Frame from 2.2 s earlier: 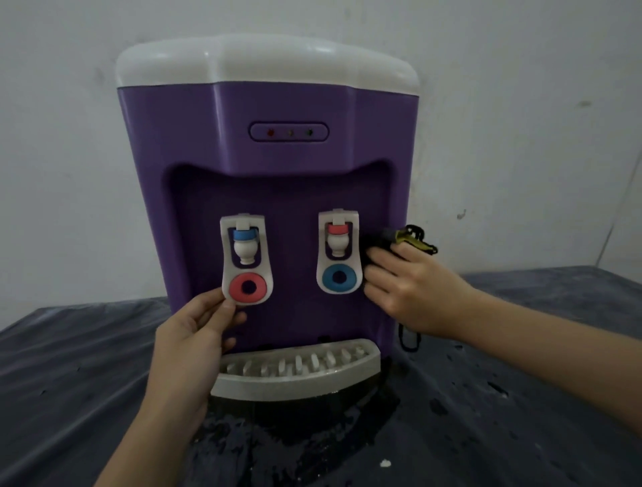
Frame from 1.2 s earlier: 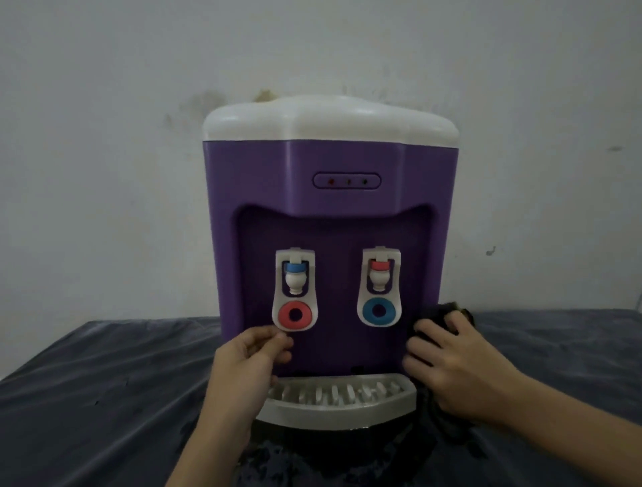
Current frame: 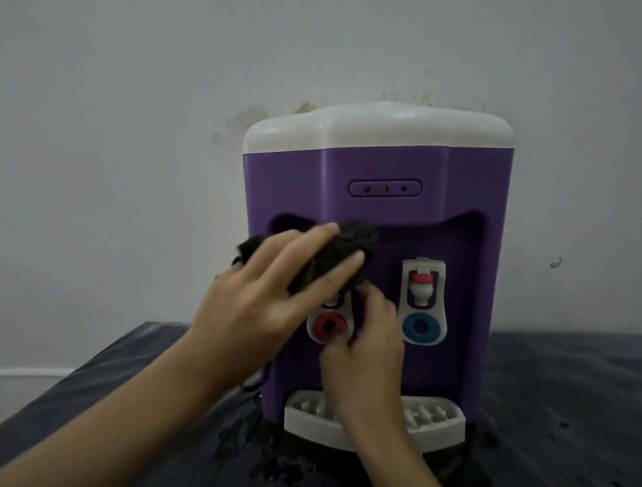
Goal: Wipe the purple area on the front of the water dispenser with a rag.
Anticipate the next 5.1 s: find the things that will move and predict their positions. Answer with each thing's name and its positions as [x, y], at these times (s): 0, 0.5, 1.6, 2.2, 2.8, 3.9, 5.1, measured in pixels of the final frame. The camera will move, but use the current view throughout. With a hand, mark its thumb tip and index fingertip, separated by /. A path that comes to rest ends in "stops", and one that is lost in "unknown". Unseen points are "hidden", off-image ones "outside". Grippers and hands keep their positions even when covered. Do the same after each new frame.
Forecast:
black rag with yellow trim: [321, 256] [318, 247] [239, 290] [242, 301] [239, 319] [283, 366] [275, 393]
left hand: [306, 268]/[351, 242] [335, 264]/[368, 249] [250, 303]/[281, 272] [251, 314]/[272, 289] [239, 341]/[271, 310] [287, 383]/[282, 405] [273, 395]/[277, 405]
right hand: [333, 324]/[337, 278] [330, 336]/[339, 273] [350, 321]/[332, 306] [347, 321]/[329, 311] [358, 362]/[335, 320] [414, 377]/[364, 336] [455, 348]/[483, 306]

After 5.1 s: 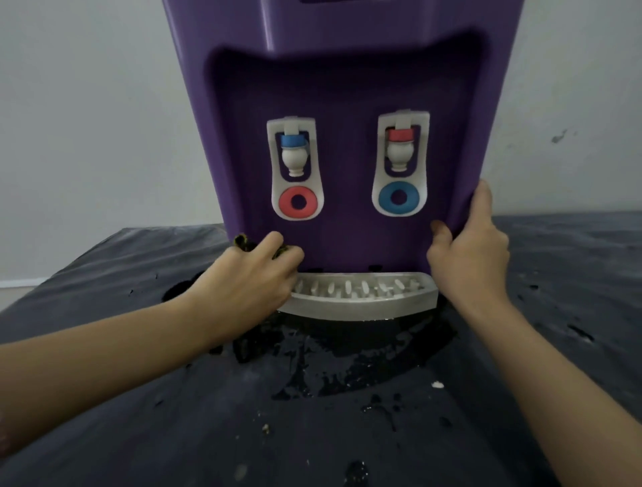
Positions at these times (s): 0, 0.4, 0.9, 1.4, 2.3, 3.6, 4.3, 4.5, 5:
black rag with yellow trim: [251, 271] [196, 260] [224, 244] [184, 196] [330, 273] [254, 259] [212, 295] [219, 274] [254, 265]
left hand: [248, 272]/[256, 283] [198, 257]/[221, 255] [234, 262]/[273, 235] [163, 198]/[198, 152] [323, 277]/[349, 253] [262, 264]/[281, 258] [218, 325]/[242, 299] [212, 243]/[222, 213] [236, 203]/[224, 183]

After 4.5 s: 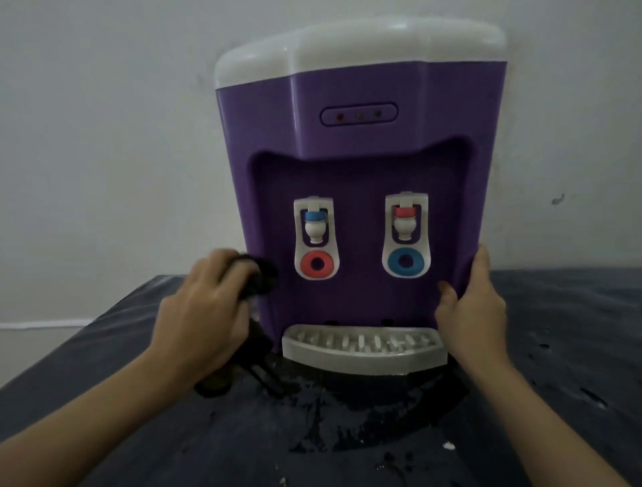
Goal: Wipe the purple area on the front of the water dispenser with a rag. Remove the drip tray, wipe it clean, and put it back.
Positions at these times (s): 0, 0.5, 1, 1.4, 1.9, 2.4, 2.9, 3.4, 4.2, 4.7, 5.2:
black rag with yellow trim: [246, 326] [276, 318] [225, 385] [275, 438] [484, 434] [532, 432] [524, 431] [529, 427] [470, 363] [340, 359] [394, 323]
white ribbed drip tray: [364, 348] [364, 348] [364, 348] [364, 348] [364, 348] [372, 351] [365, 349] [358, 357] [364, 357] [372, 323] [376, 301]
left hand: [242, 299]/[251, 272] [264, 263]/[254, 245] [257, 322]/[254, 336] [308, 351]/[329, 336] [385, 383]/[397, 360] [319, 363]/[326, 323] [309, 367]/[297, 314] [307, 375]/[306, 331] [292, 363]/[308, 338] [292, 338]/[307, 316] [294, 315]/[306, 298]
right hand: [442, 280]/[468, 239] [441, 280]/[474, 238] [441, 286]/[472, 238] [410, 321]/[388, 317] [457, 348]/[441, 322] [489, 373]/[504, 348] [495, 373]/[508, 347] [497, 371]/[506, 333] [469, 333]/[483, 294] [362, 364]/[333, 330] [408, 340]/[391, 298]

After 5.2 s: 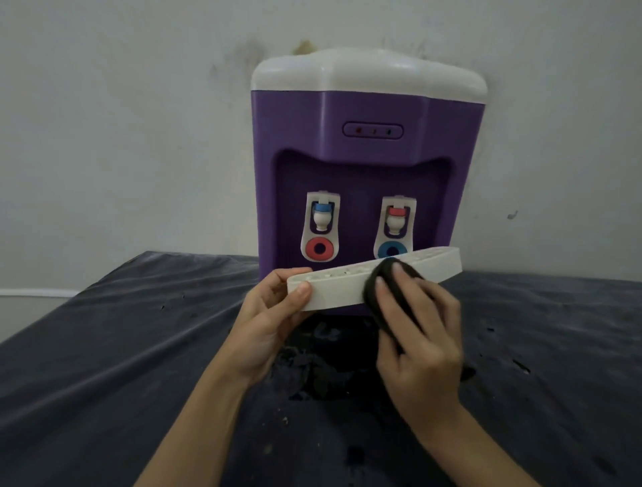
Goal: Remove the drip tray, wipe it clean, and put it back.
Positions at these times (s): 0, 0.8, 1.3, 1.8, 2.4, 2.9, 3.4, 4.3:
black rag with yellow trim: [386, 296] [409, 282] [450, 304] [467, 329] [375, 369] [459, 335] [446, 365] [365, 368]
white ribbed drip tray: [373, 279] [373, 270] [369, 273] [373, 269] [392, 269] [378, 273] [338, 279] [321, 354]
left hand: [311, 285]/[316, 274] [320, 291]/[317, 273] [307, 289]/[313, 272] [290, 272]/[308, 255] [317, 283]/[337, 264] [287, 271]/[310, 259] [272, 256]/[277, 245] [290, 255]/[319, 272]
right hand: [396, 310]/[386, 277] [411, 306]/[407, 262] [451, 265]/[457, 233] [453, 274]/[436, 261] [379, 307]/[347, 307] [460, 273]/[437, 275] [424, 319]/[406, 311] [348, 348]/[323, 333]

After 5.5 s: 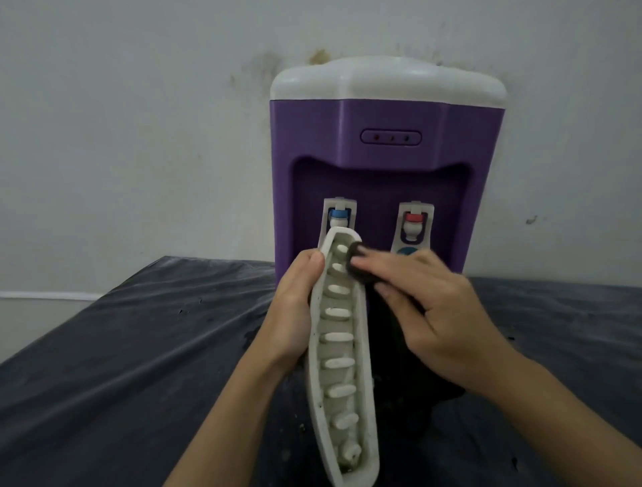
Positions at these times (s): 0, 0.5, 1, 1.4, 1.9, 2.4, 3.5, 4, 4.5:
black rag with yellow trim: [396, 336] [380, 368] [396, 405] [388, 389] [338, 368] [401, 340] [407, 386] [406, 381] [411, 380]
white ribbed drip tray: [340, 351] [330, 350] [328, 276] [329, 263] [331, 257] [325, 263] [325, 249] [344, 258] [346, 257]
left hand: [324, 250]/[346, 266] [310, 251]/[330, 269] [293, 246]/[293, 245] [299, 257]/[292, 233] [279, 253]/[287, 228] [279, 260]/[285, 233] [301, 250]/[286, 208] [328, 274]/[329, 214] [330, 270]/[325, 214]
right hand: [378, 278]/[353, 253] [365, 319]/[336, 302] [371, 366]/[339, 354] [383, 322]/[363, 296] [339, 320]/[322, 291] [405, 304]/[396, 280] [404, 317]/[400, 310] [404, 319]/[398, 316] [411, 313]/[409, 317]

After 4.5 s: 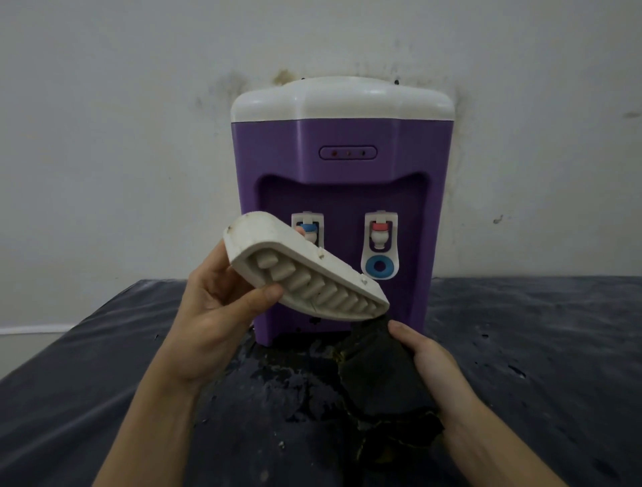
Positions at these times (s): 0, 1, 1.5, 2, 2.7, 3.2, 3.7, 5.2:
black rag with yellow trim: [386, 387] [398, 362] [396, 335] [378, 348] [401, 359] [392, 423] [378, 446] [431, 424]
white ribbed drip tray: [304, 273] [303, 279] [288, 267] [294, 264] [264, 265] [286, 304] [275, 285] [305, 371]
left hand: [286, 288]/[283, 232] [260, 271]/[263, 237] [268, 269]/[272, 243] [310, 289]/[298, 257] [251, 269]/[257, 244] [285, 310]/[286, 287] [273, 290]/[270, 273] [287, 331]/[301, 300]
right hand: [382, 320]/[377, 325] [389, 337]/[389, 315] [387, 314]/[381, 293] [362, 319]/[352, 288] [379, 320]/[390, 265] [393, 362]/[373, 349] [444, 479]/[474, 478] [410, 397]/[412, 304]

